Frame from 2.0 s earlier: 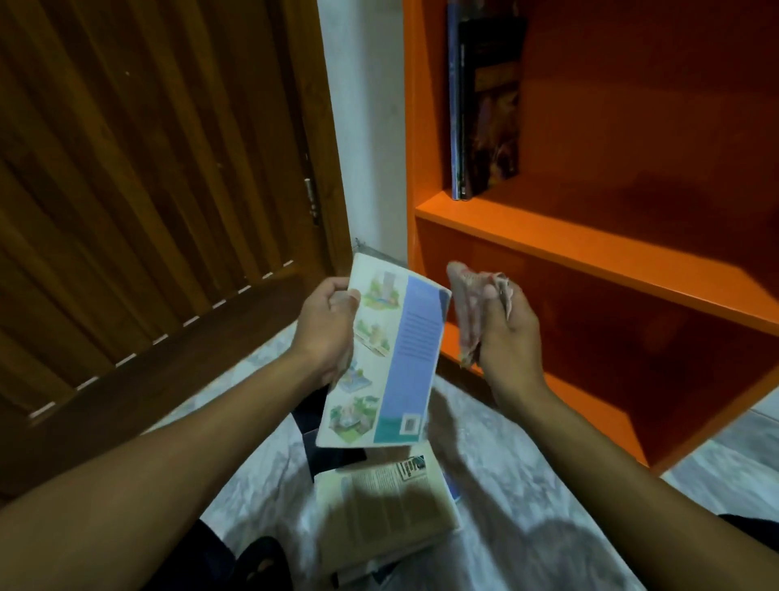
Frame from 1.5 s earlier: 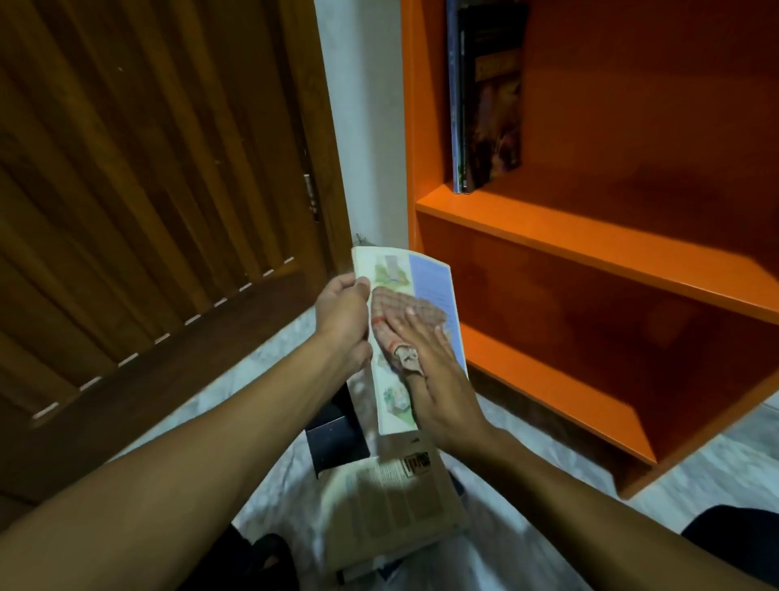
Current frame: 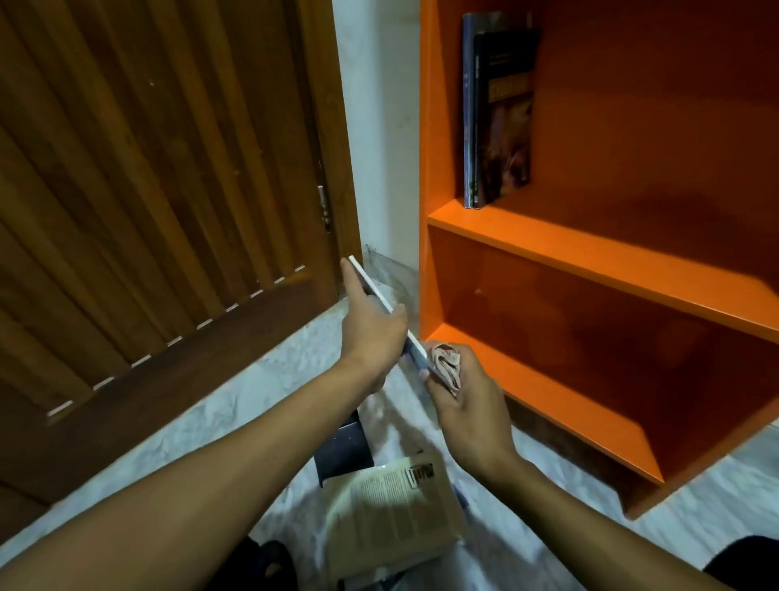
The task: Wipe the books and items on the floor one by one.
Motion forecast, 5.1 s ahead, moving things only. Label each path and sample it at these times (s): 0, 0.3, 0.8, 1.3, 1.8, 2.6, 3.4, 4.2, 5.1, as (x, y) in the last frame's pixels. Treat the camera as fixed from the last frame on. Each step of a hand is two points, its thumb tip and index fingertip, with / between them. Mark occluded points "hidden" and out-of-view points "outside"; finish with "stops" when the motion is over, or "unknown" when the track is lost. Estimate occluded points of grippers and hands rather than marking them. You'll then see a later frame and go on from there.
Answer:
red and white checked cloth: (446, 366) (431, 343) (532, 267) (434, 355) (478, 314) (383, 390) (496, 376) (596, 189) (551, 239)
blue and green Kolam Hias book: (392, 314) (406, 325) (435, 365) (384, 316) (401, 365) (391, 311) (432, 315) (519, 114) (509, 131)
left hand: (403, 304)/(343, 254) (370, 288)/(347, 255) (402, 290)/(404, 245) (340, 269)/(336, 239) (379, 295)/(390, 276) (337, 270)/(341, 251) (369, 274)/(387, 258) (488, 133)/(481, 143) (485, 169)/(477, 172)
right hand: (425, 372)/(426, 358) (425, 352)/(414, 335) (531, 305)/(516, 261) (452, 387)/(428, 354) (494, 304)/(483, 300) (414, 434)/(378, 398) (498, 308)/(494, 304) (630, 100)/(642, 77) (553, 190)/(561, 184)

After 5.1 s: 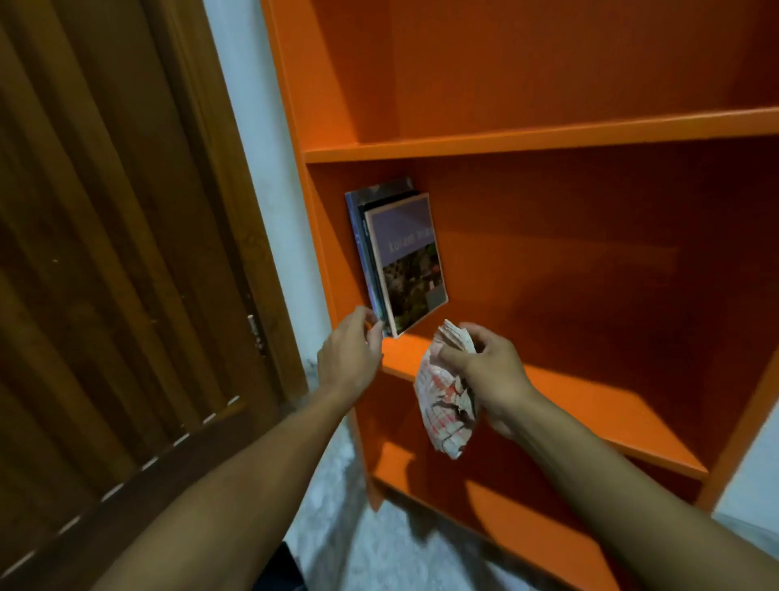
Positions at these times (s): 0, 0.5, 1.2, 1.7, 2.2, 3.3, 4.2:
red and white checked cloth: (443, 392) (389, 559) (386, 584) (395, 580) (434, 584) (441, 443) (353, 473)
left hand: (380, 322)/(374, 323) outside/(305, 578) outside outside (288, 580)/(286, 579) (322, 429)/(327, 415) (282, 456)/(302, 441)
right hand: (434, 349)/(444, 336) (407, 522)/(393, 529) (401, 551)/(391, 563) (409, 552)/(396, 568) (454, 555)/(440, 565) (406, 447)/(390, 442) (361, 531)/(347, 451)

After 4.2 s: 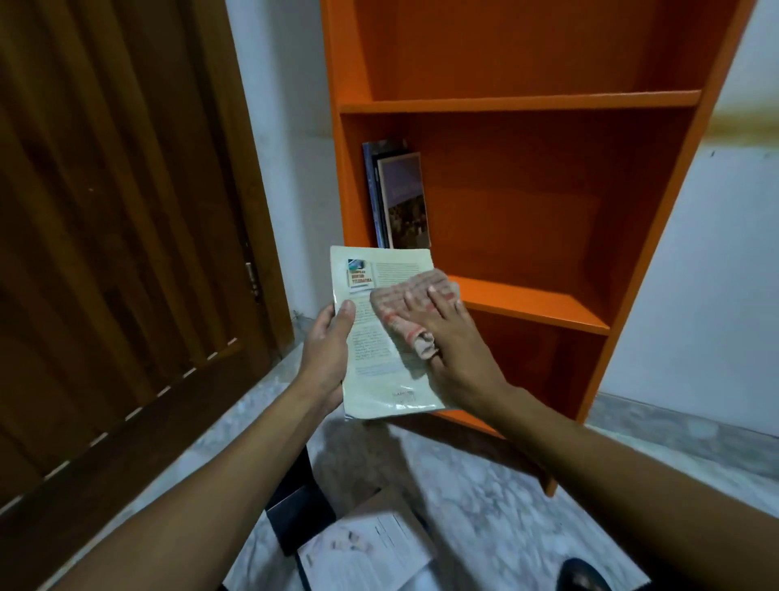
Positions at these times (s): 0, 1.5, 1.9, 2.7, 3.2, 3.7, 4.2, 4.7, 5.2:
red and white checked cloth: (408, 310) (384, 414) (438, 360) (402, 339) (422, 309) (408, 404) (399, 333) (363, 428) (416, 403)
cream Kompilasi Hukum Telematika book: (387, 334) (341, 339) (363, 338) (362, 347) (412, 382) (337, 355) (401, 405) (338, 352) (358, 376)
left hand: (354, 307)/(362, 303) (303, 318)/(310, 321) (316, 318)/(330, 314) (337, 307)/(329, 302) (372, 316)/(378, 308) (289, 309)/(295, 311) (367, 328)/(370, 339) (283, 316)/(289, 322) (323, 306)/(334, 305)
right hand: (417, 339)/(401, 300) (404, 422)/(372, 417) (437, 329)/(409, 341) (393, 339)/(387, 328) (427, 339)/(415, 289) (422, 404)/(397, 400) (402, 363)/(383, 305) (391, 439)/(349, 420) (393, 379)/(393, 361)

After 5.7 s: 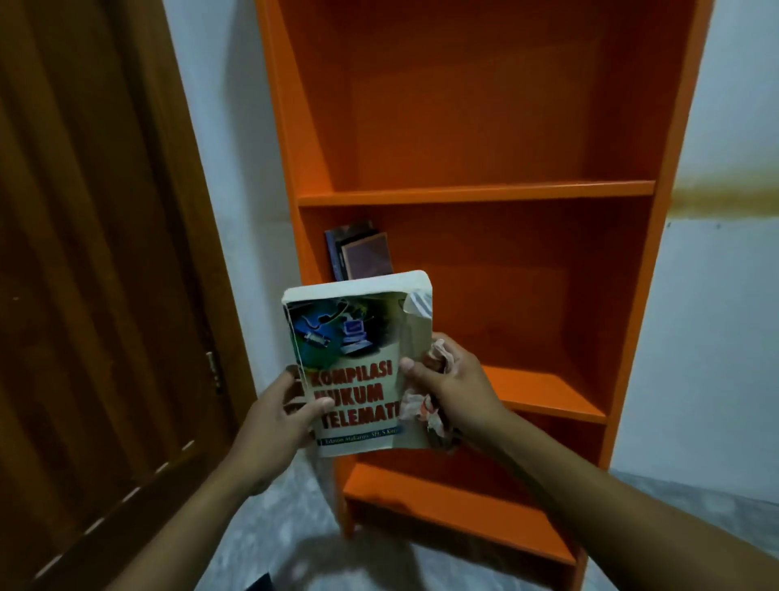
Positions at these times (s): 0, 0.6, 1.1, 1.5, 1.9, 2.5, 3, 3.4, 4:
red and white checked cloth: (428, 395) (450, 321) (456, 330) (443, 376) (437, 504) outside outside (455, 570) (476, 399)
cream Kompilasi Hukum Telematika book: (360, 363) (387, 280) (388, 286) stops
white Allah Mengajariku book: outside outside outside outside outside outside outside outside (413, 528)
left hand: (327, 398)/(326, 373) (374, 302)/(369, 292) (376, 315)/(361, 302) (374, 331)/(363, 326) (353, 534)/(338, 503) outside outside outside (340, 470)/(347, 475)
right hand: (407, 361)/(407, 346) (445, 282)/(454, 285) (450, 291)/(459, 295) (433, 348)/(439, 346) (421, 477)/(427, 471) (421, 564)/(427, 557) (421, 571)/(427, 567) (455, 529)/(450, 551) (475, 382)/(468, 387)

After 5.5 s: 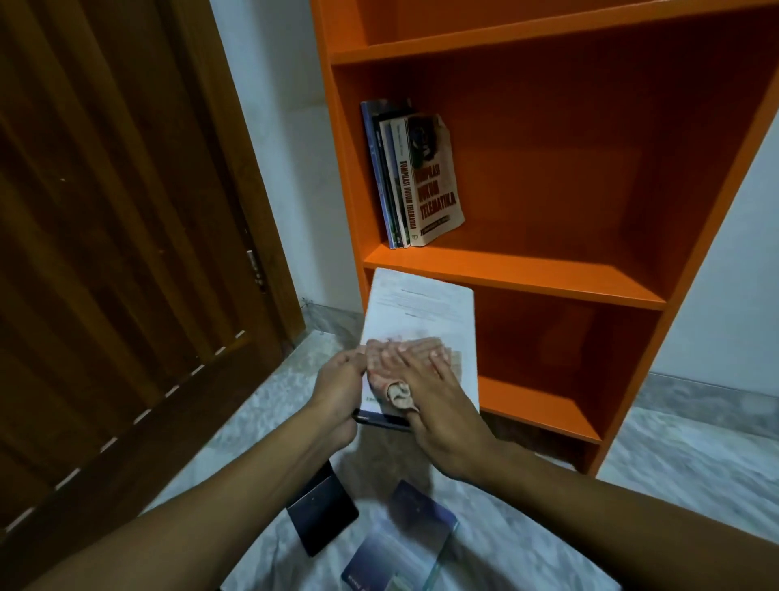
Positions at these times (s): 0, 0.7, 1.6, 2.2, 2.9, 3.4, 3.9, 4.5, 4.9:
red and white checked cloth: (402, 375) (435, 416) (393, 389) (487, 254) (420, 432) (420, 305) (374, 416) (446, 439) (463, 383)
white Allah Mengajariku book: (419, 346) (380, 320) (391, 337) (433, 381) (360, 360) (418, 404) (382, 364) (340, 360) (388, 287)
left hand: (372, 360)/(381, 362) (319, 333)/(340, 334) (349, 317)/(312, 288) (372, 335)/(363, 298) (308, 327)/(296, 297) (377, 350)/(384, 313) (324, 335)/(310, 312) (288, 320)/(279, 293) (337, 287)/(333, 252)
right hand: (408, 401)/(382, 351) (444, 348)/(418, 357) (414, 414)/(374, 372) (485, 259)/(464, 242) (425, 409)/(415, 412) (420, 324)/(407, 279) (390, 449)/(361, 417) (411, 379)/(423, 349) (439, 322)/(435, 313)

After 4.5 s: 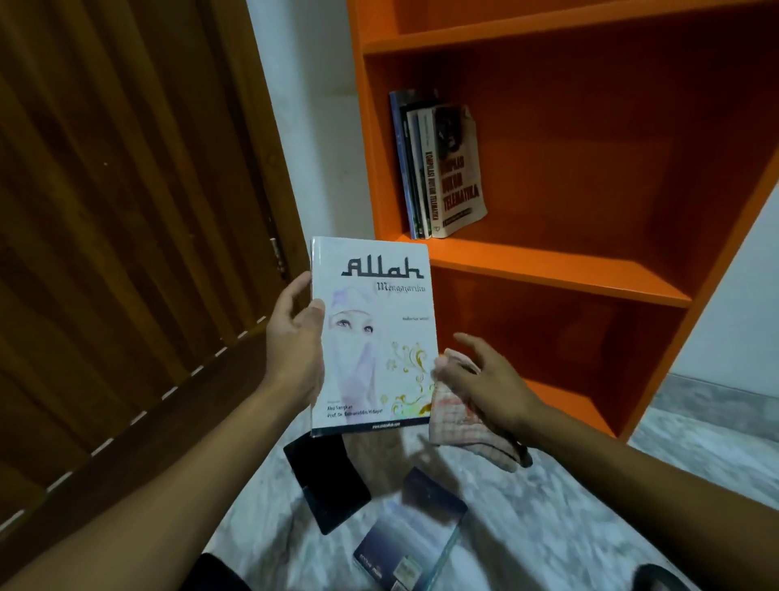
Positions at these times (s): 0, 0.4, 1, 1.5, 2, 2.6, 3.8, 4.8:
red and white checked cloth: (467, 419) (487, 366) (525, 230) (530, 237) (522, 255) (496, 395) (492, 477) (545, 349)
white Allah Mengajariku book: (372, 335) (423, 263) (478, 147) (473, 154) (485, 147) (474, 165) stops
blue-purple paperback book: (410, 534) (410, 534) (410, 534) (410, 534) (410, 534) (410, 534) (425, 507) (632, 326)
left hand: (320, 298)/(311, 273) (370, 267)/(367, 233) (437, 196)/(432, 195) (442, 191)/(432, 183) (455, 192)/(436, 186) (414, 405)/(398, 388) (407, 504)/(402, 504) (442, 319)/(456, 317)
right hand: (436, 360)/(447, 333) (465, 306)/(461, 297) (519, 171)/(539, 151) (529, 183)/(552, 173) (517, 219)/(528, 203) (500, 357)/(500, 376) (501, 444)/(492, 457) (525, 321)/(504, 329)

